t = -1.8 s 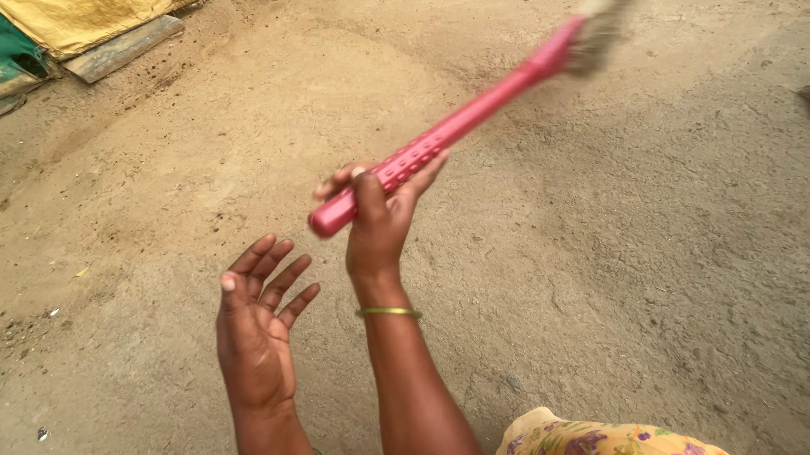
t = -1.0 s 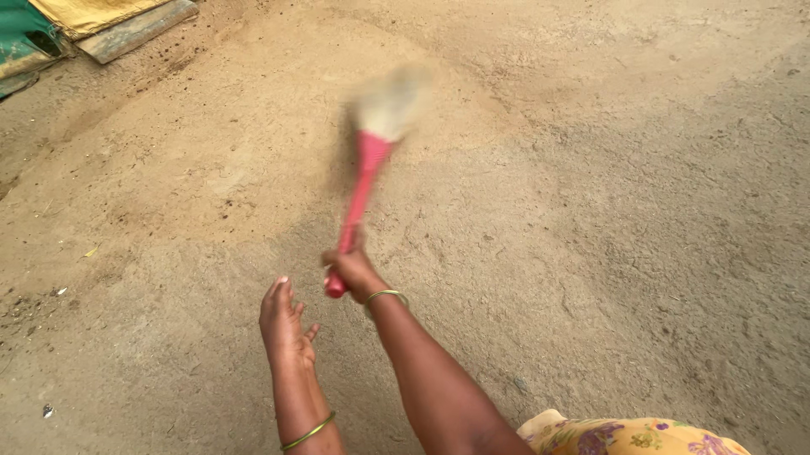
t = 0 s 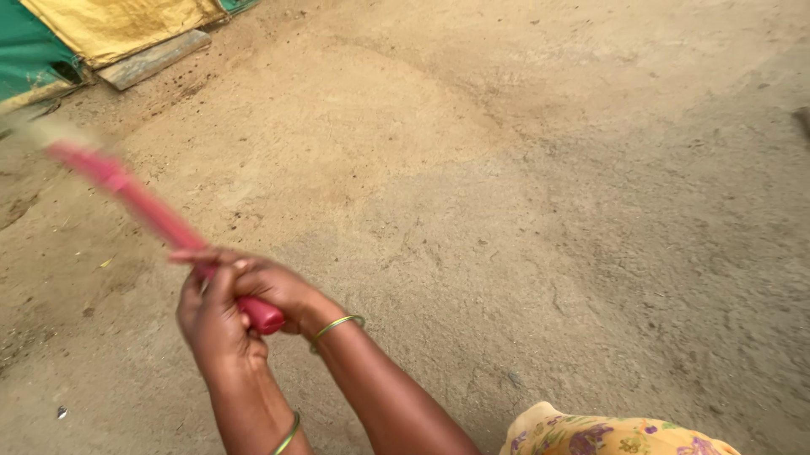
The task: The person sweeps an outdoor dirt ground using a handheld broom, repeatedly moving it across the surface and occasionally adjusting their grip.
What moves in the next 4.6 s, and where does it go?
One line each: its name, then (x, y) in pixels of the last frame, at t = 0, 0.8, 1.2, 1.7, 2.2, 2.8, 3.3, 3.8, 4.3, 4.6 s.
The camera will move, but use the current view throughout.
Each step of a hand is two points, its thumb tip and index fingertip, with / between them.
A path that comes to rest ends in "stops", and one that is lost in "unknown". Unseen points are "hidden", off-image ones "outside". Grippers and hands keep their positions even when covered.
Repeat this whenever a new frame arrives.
grass broom with pink handle: (124, 187) (650, 109) (654, 101) (663, 87) (634, 78) (470, 91) (285, 94) (336, 55) (573, 64) (576, 114)
left hand: (236, 266)/(224, 252) (464, 163)/(469, 149) (485, 86)/(490, 87) (489, 46)/(496, 79) (516, 28)/(517, 48) (372, 102)/(377, 102) (325, 125)/(328, 129) (336, 113)/(335, 114) (493, 129)/(481, 152) (487, 158)/(481, 188)
right hand: (214, 287)/(177, 261) (480, 148)/(494, 127) (494, 106)/(525, 101) (583, 104)/(573, 104) (581, 92)/(566, 94) (424, 110)/(441, 118) (321, 118)/(307, 117) (345, 121)/(355, 105) (494, 113)/(542, 110) (493, 150)/(542, 154)

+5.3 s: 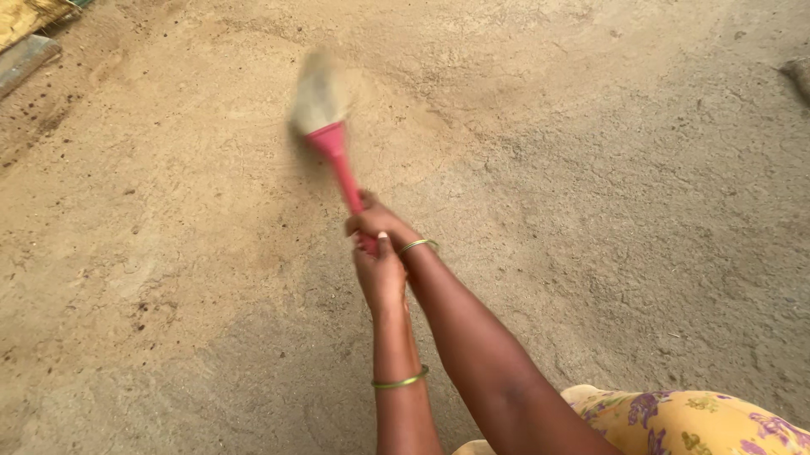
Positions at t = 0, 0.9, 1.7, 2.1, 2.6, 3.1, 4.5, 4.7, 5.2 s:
grass broom with pink handle: (338, 161) (530, 43) (530, 71) (318, 150) (456, 4) (738, 37) outside outside (773, 12)
left hand: (380, 236)/(380, 236) (468, 165)/(457, 152) (456, 179)/(449, 167) (416, 197)/(371, 184) (490, 185)/(431, 144) (524, 114)/(527, 100) outside outside outside/(806, 119)
right hand: (346, 230)/(355, 192) (465, 123)/(490, 91) (461, 139)/(497, 117) (413, 213)/(373, 204) (432, 105)/(432, 64) (574, 73)/(636, 89) outside outside (762, 82)/(769, 67)

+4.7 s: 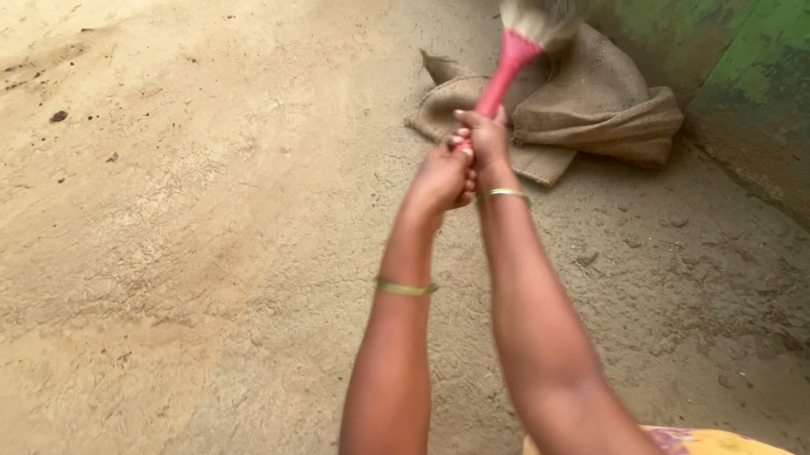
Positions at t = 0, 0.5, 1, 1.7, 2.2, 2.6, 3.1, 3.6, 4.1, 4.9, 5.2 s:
grass broom with pink handle: (505, 73) (348, 127) (300, 71) (13, 271) outside outside (239, 78) (206, 140) outside outside outside
left hand: (465, 145)/(476, 159) (425, 187)/(423, 186) (376, 176)/(363, 166) (143, 261)/(133, 260) outside (45, 280)/(16, 267) (188, 191)/(188, 194) (209, 254)/(229, 263) (106, 302)/(124, 306) (193, 180)/(189, 167) (225, 114)/(230, 109)
right hand: (459, 115)/(481, 104) (383, 172)/(382, 152) (331, 145)/(337, 114) (121, 317)/(122, 291) outside outside (200, 153)/(245, 126) (200, 223)/(227, 188) (54, 323)/(45, 303) (147, 78)/(194, 45) (251, 42)/(306, 38)

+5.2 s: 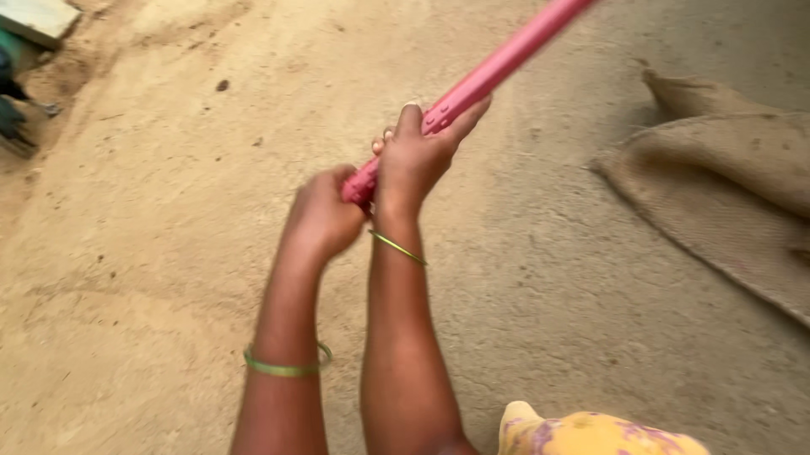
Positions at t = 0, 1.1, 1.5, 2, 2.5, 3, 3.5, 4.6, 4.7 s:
grass broom with pink handle: (538, 32) outside outside (414, 61) (212, 79) (297, 83) (144, 195) (208, 134) (169, 160)
left hand: (360, 209)/(367, 193) (531, 184)/(524, 182) (594, 143)/(587, 148) (418, 141)/(446, 149) (308, 117)/(309, 109) (357, 120)/(366, 133) (239, 177)/(243, 179) (243, 149)/(247, 147) (203, 174)/(208, 172)
right hand: (408, 116)/(489, 100) (475, 101)/(505, 51) (606, 86)/(640, 56) (423, 136)/(437, 100) (305, 157)/(309, 131) (338, 180)/(351, 155) (263, 204)/(261, 185) (263, 175)/(274, 165) (220, 192)/(239, 187)

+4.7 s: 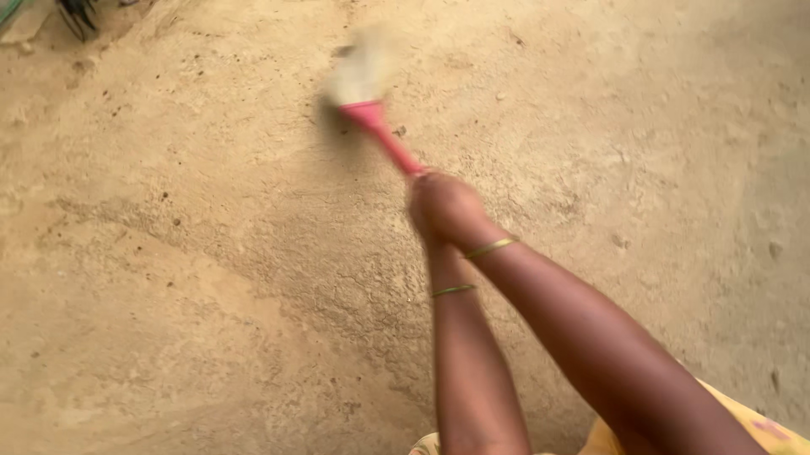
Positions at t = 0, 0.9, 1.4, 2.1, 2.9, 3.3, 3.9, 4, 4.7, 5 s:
grass broom with pink handle: (382, 135) outside (583, 0) (664, 48) (223, 168) (243, 110) (93, 372) (15, 432) (284, 210) (161, 386)
left hand: (425, 171)/(437, 171) (392, 115)/(378, 99) (456, 95)/(453, 90) (470, 107)/(469, 107) (319, 196)/(319, 197) (333, 190)/(331, 182) (229, 320)/(230, 315) (215, 316)/(208, 316) (299, 210)/(313, 209) (188, 339)/(203, 337)
right hand: (419, 195)/(436, 194) (376, 166)/(381, 126) (526, 46)/(584, 26) (573, 111)/(615, 99) (345, 216)/(308, 195) (340, 215)/(323, 179) (225, 349)/(207, 359) (237, 357)/(192, 361) (364, 326)/(324, 263) outside

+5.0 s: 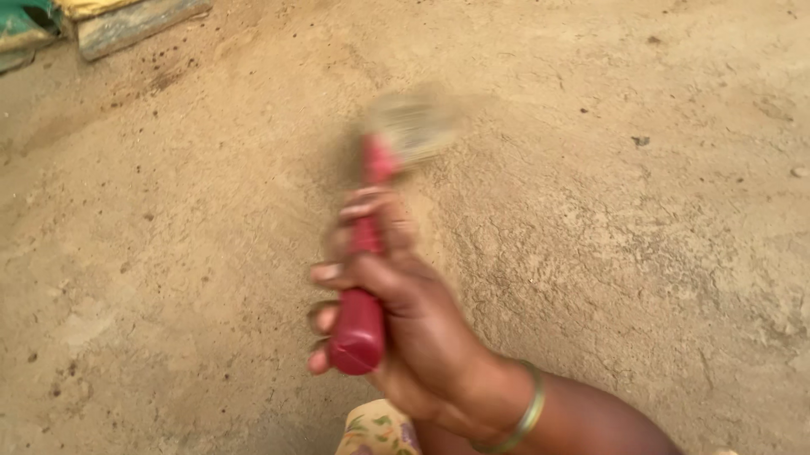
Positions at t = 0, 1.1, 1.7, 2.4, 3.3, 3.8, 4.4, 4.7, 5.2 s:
grass broom with pink handle: (375, 174) (718, 44) outside (635, 64) outside (654, 22) (345, 57) (225, 70) (178, 1)
left hand: (389, 170)/(396, 177) (716, 140)/(680, 107) (758, 189)/(743, 181) (631, 170)/(610, 183) (687, 95)/(692, 104) (639, 102)/(642, 113) (465, 69)/(474, 66) (412, 72)/(416, 67) (315, 67)/(300, 61)
right hand: (350, 266)/(353, 199) (680, 135)/(672, 121) outside (609, 142)/(609, 141) (680, 123)/(703, 93) (616, 114)/(640, 97) (453, 65)/(434, 55) (372, 63)/(349, 51) (304, 81)/(291, 58)

